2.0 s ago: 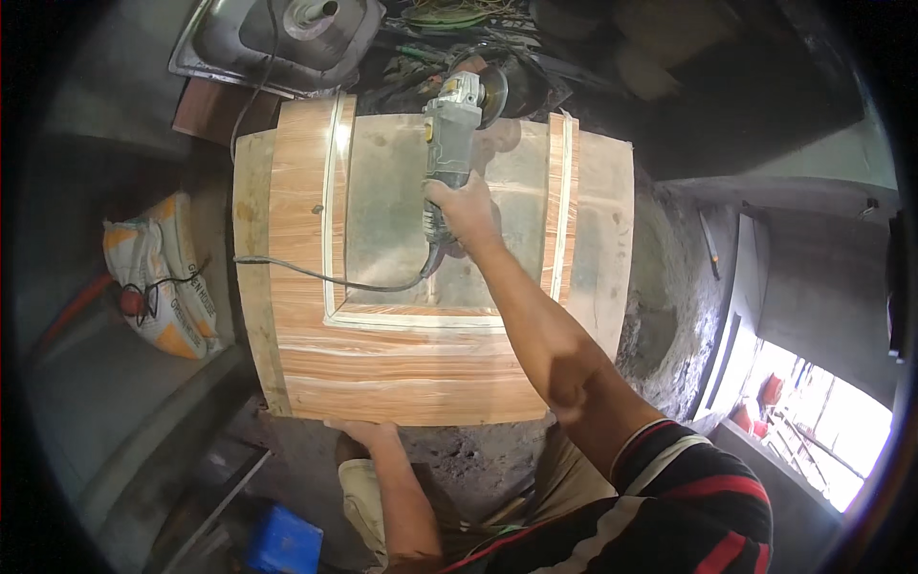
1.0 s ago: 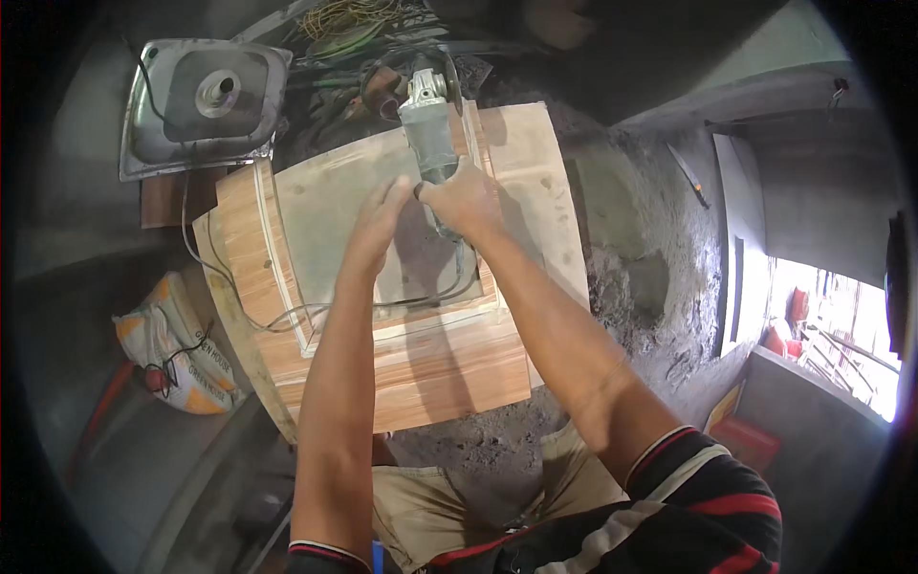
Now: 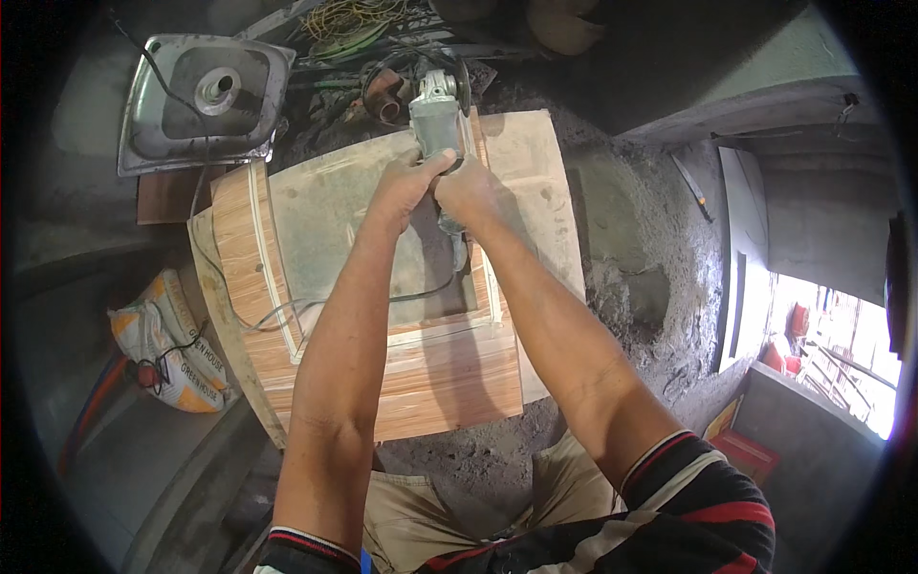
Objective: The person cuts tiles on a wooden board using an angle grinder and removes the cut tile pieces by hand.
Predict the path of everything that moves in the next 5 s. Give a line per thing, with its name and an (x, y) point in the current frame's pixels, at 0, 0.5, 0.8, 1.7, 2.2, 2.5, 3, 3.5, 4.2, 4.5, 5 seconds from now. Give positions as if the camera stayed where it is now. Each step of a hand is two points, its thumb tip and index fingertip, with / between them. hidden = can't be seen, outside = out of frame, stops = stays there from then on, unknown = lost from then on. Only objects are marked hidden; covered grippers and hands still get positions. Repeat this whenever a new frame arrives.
left hand: (451, 153)/(443, 155) (452, 154)/(442, 156) (451, 153)/(441, 156) (434, 162)/(417, 159) (384, 257)/(329, 213) (387, 258)/(331, 214) (392, 255)/(330, 216) stops

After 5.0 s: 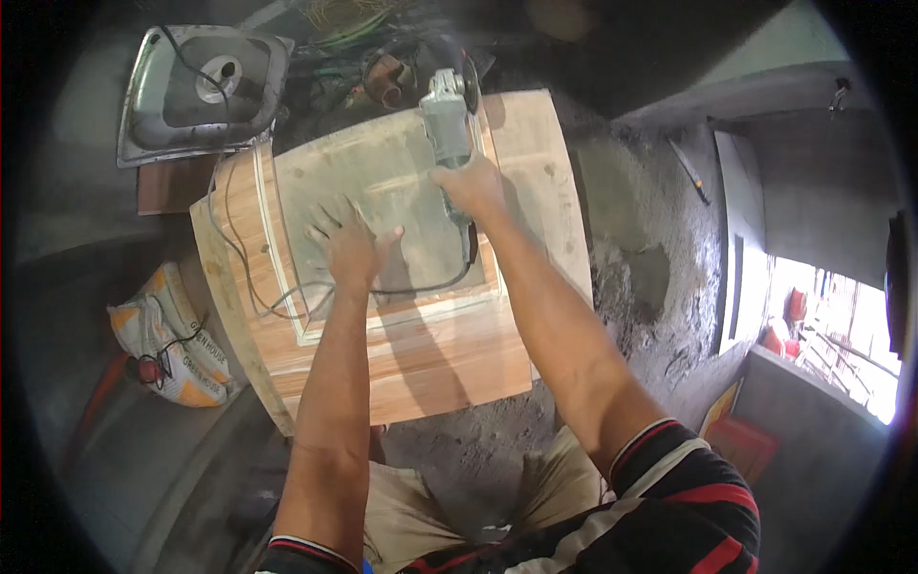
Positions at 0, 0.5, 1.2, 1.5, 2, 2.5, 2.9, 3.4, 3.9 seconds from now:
grey corded angle grinder: (448, 135) (453, 140) (455, 144) (456, 145) (454, 148) (452, 150) (458, 154) stops
left hand: (400, 231)/(342, 191) (404, 232)/(341, 197) (402, 233)/(342, 195) (402, 231)/(343, 193) (399, 228)/(340, 190) (400, 231)/(340, 195) (394, 281)/(372, 245) (387, 316)/(380, 299) (388, 287)/(358, 233)
right hand: (442, 175)/(465, 166) (440, 181)/(463, 171) (439, 185)/(464, 175) (440, 188)/(464, 178) (444, 192)/(465, 183) (444, 196)/(465, 185) (448, 200)/(466, 186) (448, 206)/(469, 184) (446, 209)/(465, 191)

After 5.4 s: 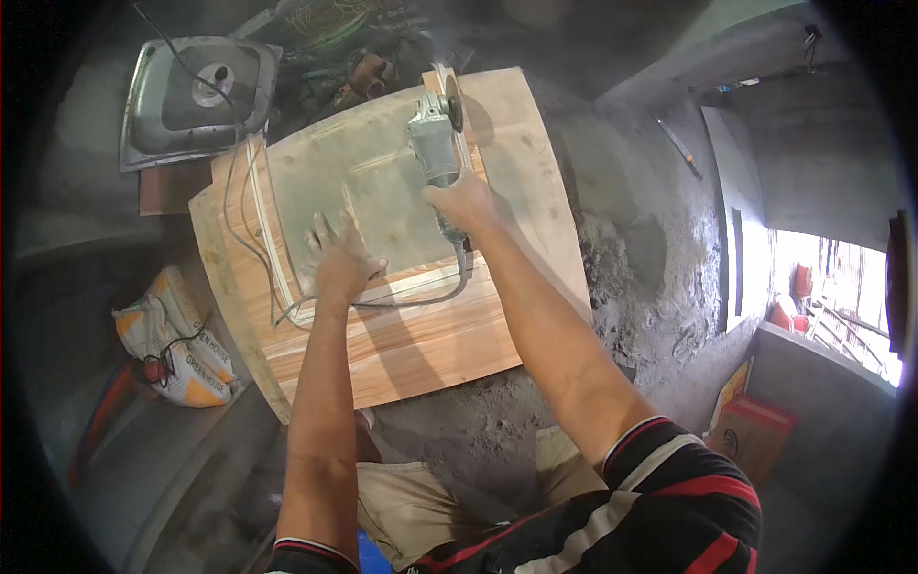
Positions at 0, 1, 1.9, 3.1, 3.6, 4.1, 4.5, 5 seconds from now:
grey corded angle grinder: (436, 152) (439, 162) (443, 173) (427, 191) (409, 270) (396, 280) (424, 257) (447, 183)
left hand: (380, 267)/(348, 214) (381, 265)/(344, 212) (382, 263)/(342, 212) (377, 264)/(347, 216) (295, 374)/(274, 347) (315, 339)/(307, 321) (355, 283)/(348, 272) (446, 204)/(444, 208)
right hand: (432, 197)/(451, 188) (435, 204)/(454, 197) (438, 219)/(462, 208) (424, 250)/(452, 224) (390, 341)/(425, 305) (379, 349)/(416, 316) (424, 319)/(452, 285) (442, 231)/(468, 214)

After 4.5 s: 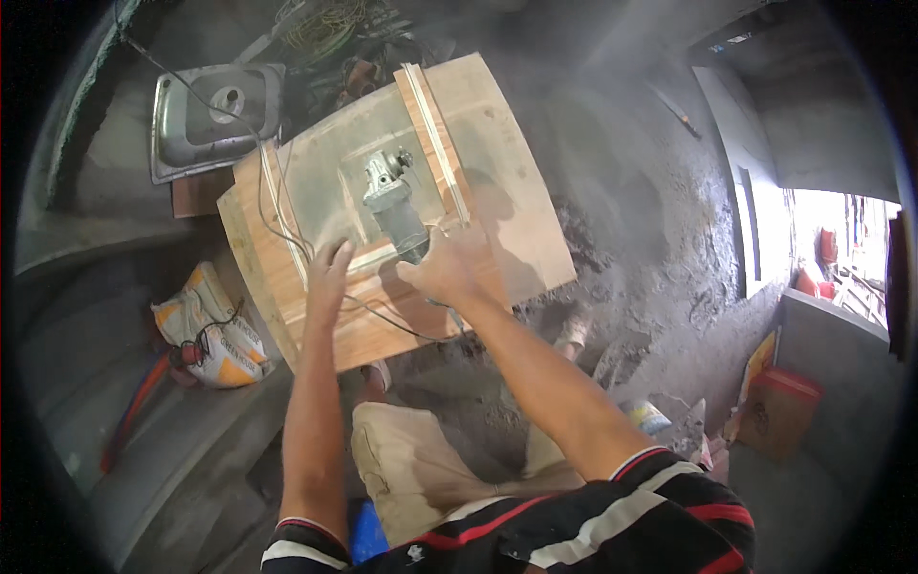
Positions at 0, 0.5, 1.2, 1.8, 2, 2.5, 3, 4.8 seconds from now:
grey corded angle grinder: (397, 217) (416, 157) (413, 154) (414, 157) (411, 157) (416, 159) (420, 165) (420, 177)
left hand: (345, 244)/(342, 238) (412, 173)/(418, 179) (419, 173)/(420, 177) (418, 175)/(420, 182) (399, 184)/(388, 182) (394, 229)/(352, 195) stops
right hand: (399, 267)/(426, 240) (414, 196)/(440, 182) (416, 191)/(437, 181) (418, 192)/(440, 182) (414, 194)/(436, 183) (415, 197)/(439, 184) (419, 203)/(444, 191) (422, 217)/(447, 199)

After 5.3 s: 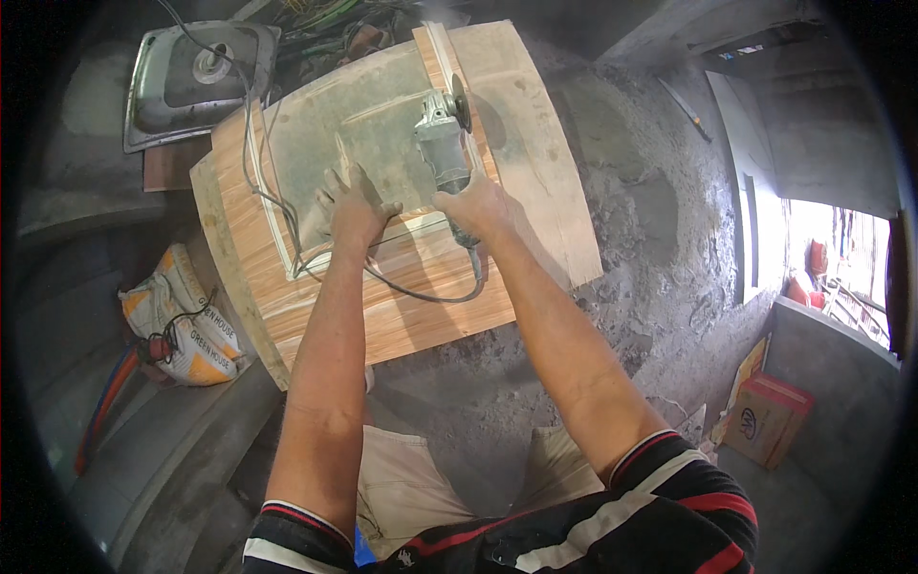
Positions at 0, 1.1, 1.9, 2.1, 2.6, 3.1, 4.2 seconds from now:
grey corded angle grinder: (443, 154) (446, 167) (450, 175) (450, 178) (454, 187) (449, 192) (458, 207)
right hand: (441, 201)/(468, 185) (438, 214)/(468, 198) (446, 223)/(470, 211) (447, 226)/(471, 215) (449, 235)/(471, 224) (447, 239)/(470, 227) (454, 257)/(489, 215)

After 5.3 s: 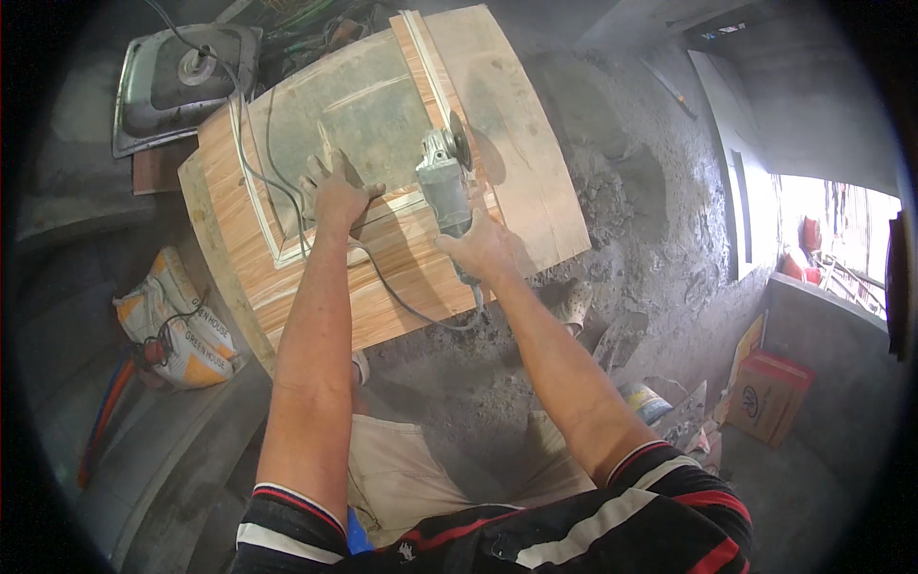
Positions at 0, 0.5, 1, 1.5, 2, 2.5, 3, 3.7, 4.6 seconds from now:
grey corded angle grinder: (445, 192) (448, 198) (447, 201) (442, 205) (432, 230) (432, 225) (448, 214) (455, 214) (464, 214)
left hand: (381, 188)/(333, 150) (384, 188)/(333, 150) (383, 188)/(333, 150) (382, 189)/(334, 150) (340, 212)/(314, 192) (353, 282)/(325, 255) (328, 271)/(306, 256) stops
right hand: (439, 241)/(470, 214) (444, 247)/(473, 229) (445, 251)/(471, 234) (440, 258)/(470, 235) (440, 287)/(474, 246) (450, 286)/(476, 249) (480, 258)/(494, 222) (488, 257)/(497, 224) (491, 254)/(499, 218)

